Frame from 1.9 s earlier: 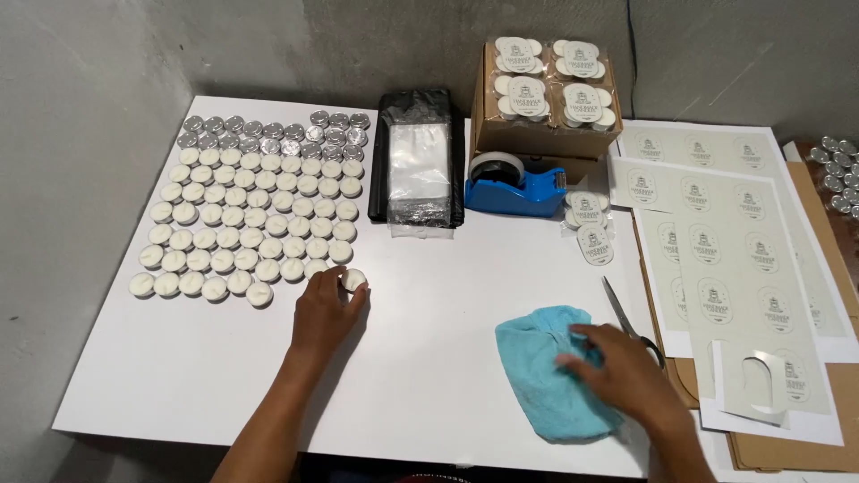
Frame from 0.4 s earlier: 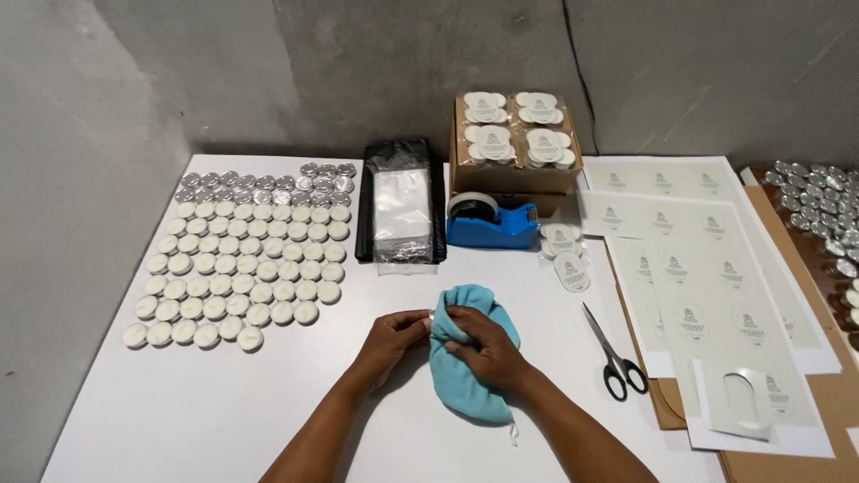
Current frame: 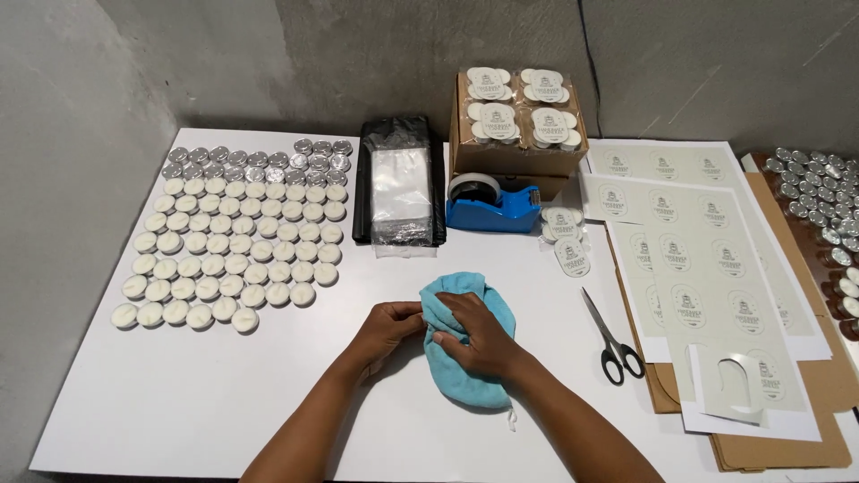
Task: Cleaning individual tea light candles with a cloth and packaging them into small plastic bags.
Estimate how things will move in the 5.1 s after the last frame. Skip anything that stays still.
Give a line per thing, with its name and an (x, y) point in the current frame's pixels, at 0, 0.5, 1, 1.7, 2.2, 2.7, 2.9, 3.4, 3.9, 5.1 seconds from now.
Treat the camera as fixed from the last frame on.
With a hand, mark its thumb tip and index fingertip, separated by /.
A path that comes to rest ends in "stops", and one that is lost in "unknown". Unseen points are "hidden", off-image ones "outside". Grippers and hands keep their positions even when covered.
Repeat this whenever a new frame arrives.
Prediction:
turquoise cloth: (467, 341) (464, 341) (465, 342) (464, 344) (467, 346) (475, 358) (490, 364) (543, 371) (540, 368) (524, 347)
white tea light candle: (430, 312) (426, 318) (423, 325) (422, 322) (421, 320) (446, 303) (462, 301) (516, 256) stops
left hand: (442, 316)/(444, 307) (433, 313)/(435, 305) (437, 323)/(439, 308) (435, 315)/(436, 304) (425, 317)/(433, 305) (455, 320)/(444, 294) (465, 317)/(456, 291) (518, 268)/(510, 235) (486, 291)/(478, 268) (264, 320)/(242, 307)
right hand: (434, 334)/(425, 301) (435, 327)/(426, 305) (433, 336)/(430, 303) (439, 332)/(430, 304) (439, 335)/(432, 303) (452, 321)/(453, 326) (470, 328)/(470, 334) (522, 337)/(522, 340) (518, 340)/(520, 342) (514, 335)/(514, 318)

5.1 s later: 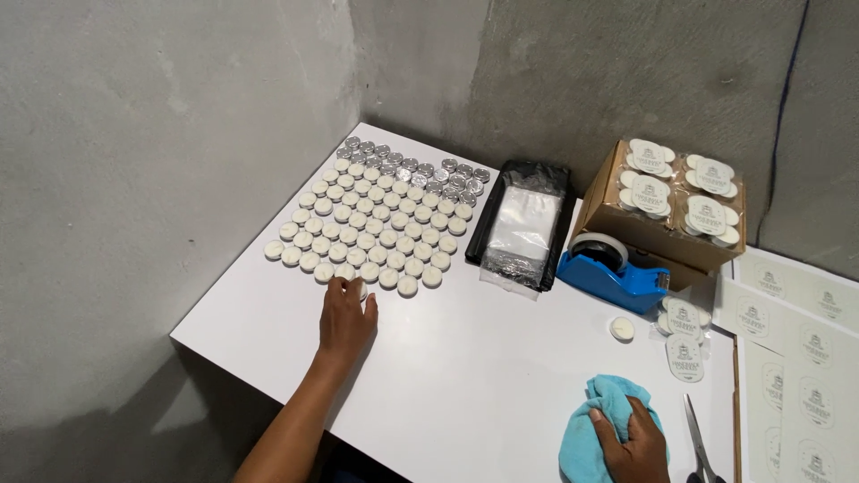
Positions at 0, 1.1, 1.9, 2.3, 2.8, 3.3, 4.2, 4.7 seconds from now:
turquoise cloth: (604, 429) (587, 415) (579, 412) (579, 413) (577, 415) (580, 419) (634, 456) (632, 459)
white tea light candle: (360, 290) (530, 343) (543, 361) hidden hidden hidden (585, 330) (603, 321)
left hand: (370, 297)/(358, 279) (527, 355)/(526, 333) (543, 372)/(545, 339) (539, 375)/(540, 342) (540, 373)/(542, 345) (546, 373)/(549, 362) (583, 342)/(577, 312) (603, 331)/(598, 299)
right hand: (596, 412)/(600, 395) (560, 376)/(559, 344) (549, 378)/(546, 347) (548, 387)/(542, 352) (547, 383)/(542, 349) (549, 389)/(546, 352) (611, 411)/(605, 397) (612, 413)/(607, 401)

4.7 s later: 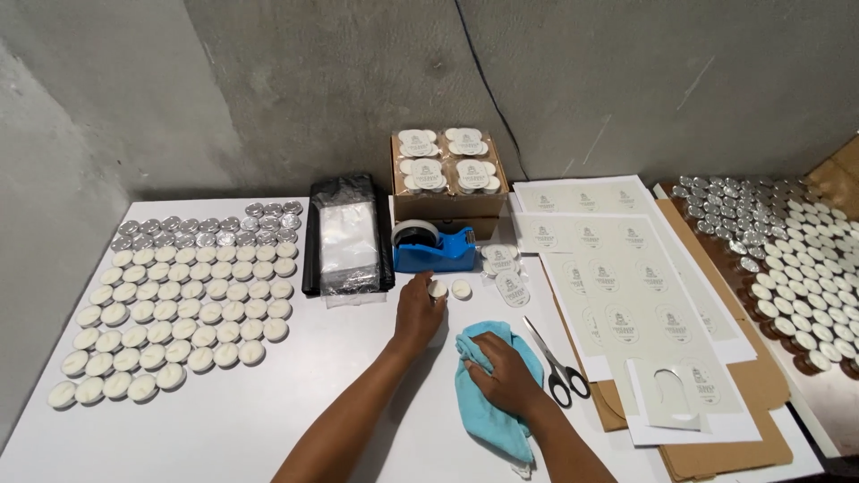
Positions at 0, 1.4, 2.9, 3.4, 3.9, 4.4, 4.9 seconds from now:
turquoise cloth: (495, 389) (486, 363) (490, 381) (483, 385) (445, 384) stops
white tea light candle: (170, 377) (170, 377) (305, 355) (376, 345) (392, 351) stops
left hand: (445, 296)/(430, 272) (233, 375)/(220, 370) (313, 363)/(295, 348) (384, 354)/(373, 338) (395, 360)/(395, 344) (400, 369)/(406, 351) (400, 369)/(405, 353)
right hand: (467, 361)/(462, 354) (470, 358)/(466, 340) (463, 359)/(458, 340) (452, 364)/(445, 343) (417, 374)/(397, 344) (410, 377)/(398, 346) (408, 379)/(393, 356)

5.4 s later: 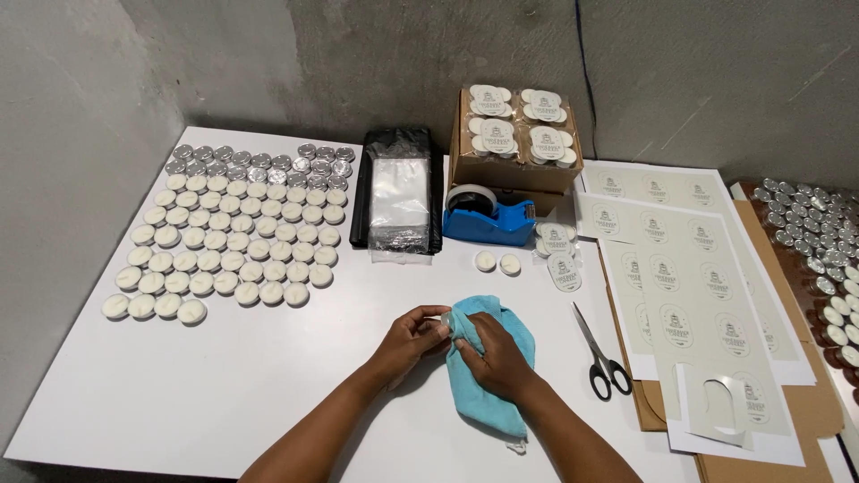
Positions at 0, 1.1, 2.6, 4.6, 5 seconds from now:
turquoise cloth: (490, 364) (491, 366) (548, 381) hidden (529, 341)
white tea light candle: (443, 326) (447, 321) (514, 285) stops
left hand: (446, 328)/(452, 312) (452, 335)/(450, 313) (518, 300)/(508, 269) (195, 312)/(156, 310) (204, 316)/(163, 307)
right hand: (458, 341)/(454, 325) (462, 340)/(460, 324) (523, 352)/(521, 347) unknown

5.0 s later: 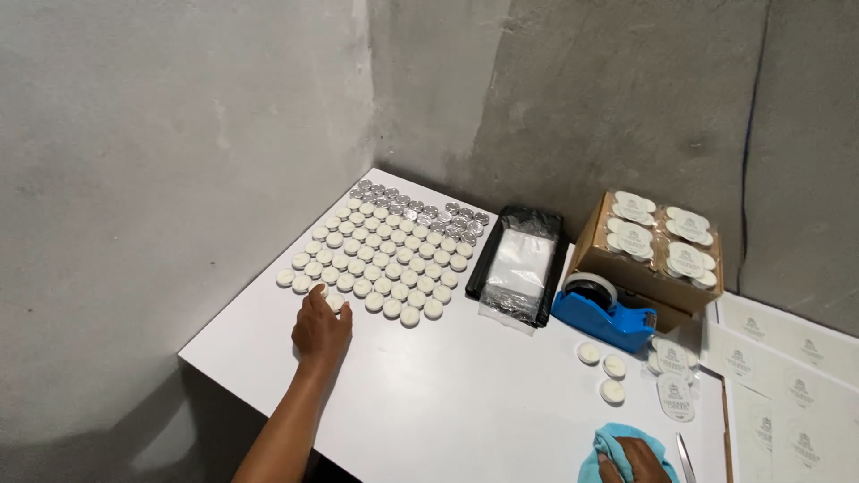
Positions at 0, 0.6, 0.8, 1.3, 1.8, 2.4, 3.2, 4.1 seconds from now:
turquoise cloth: (620, 453) outside outside outside (578, 457) stops
white tea light candle: (334, 303) (445, 346) (491, 363) (525, 381) (532, 392) (531, 407) (533, 398) (534, 392)
left hand: (345, 307)/(321, 289) (455, 358)/(444, 324) (498, 377)/(495, 347) (528, 392)/(530, 369) (530, 404)/(539, 383) (526, 414)/(541, 376) (532, 404)/(542, 382) (540, 397)/(542, 383)
right hand: (601, 455)/(602, 444) (604, 456)/(602, 444) (605, 457)/(600, 439) (580, 449)/(576, 412) (552, 438)/(540, 394) (544, 418)/(539, 386) (543, 417)/(540, 393) (541, 417)/(545, 383)

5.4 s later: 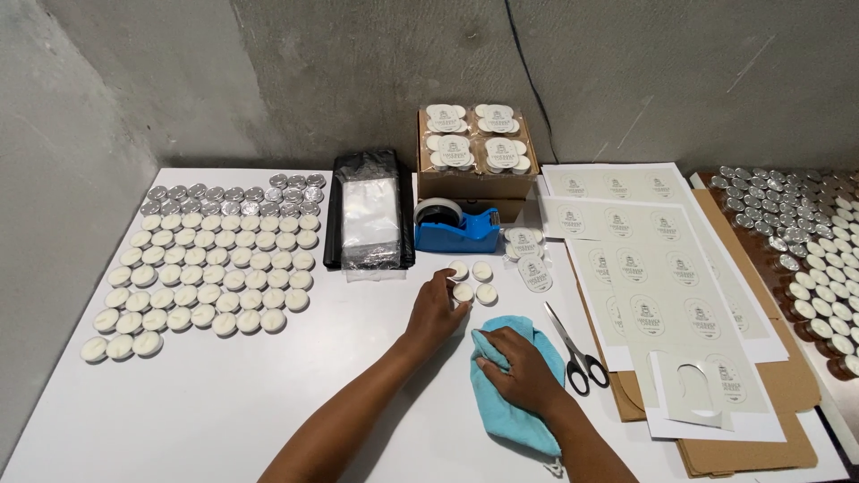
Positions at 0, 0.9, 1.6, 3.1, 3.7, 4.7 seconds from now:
turquoise cloth: (515, 382) (517, 383) (513, 357) (511, 385) stops
small clear plastic bag: hidden (369, 222) (368, 214) (398, 318) (434, 352) (400, 359)
left hand: (470, 306)/(454, 273) (362, 275)/(362, 267) (366, 264)/(363, 231) (421, 355)/(421, 350) (420, 351)/(431, 336) (392, 337)/(393, 314)
right hand: (480, 361)/(475, 333) (484, 358)/(480, 333) (483, 355)/(480, 332) (436, 327)/(447, 329) (437, 347)/(438, 340) (483, 304)/(496, 283)

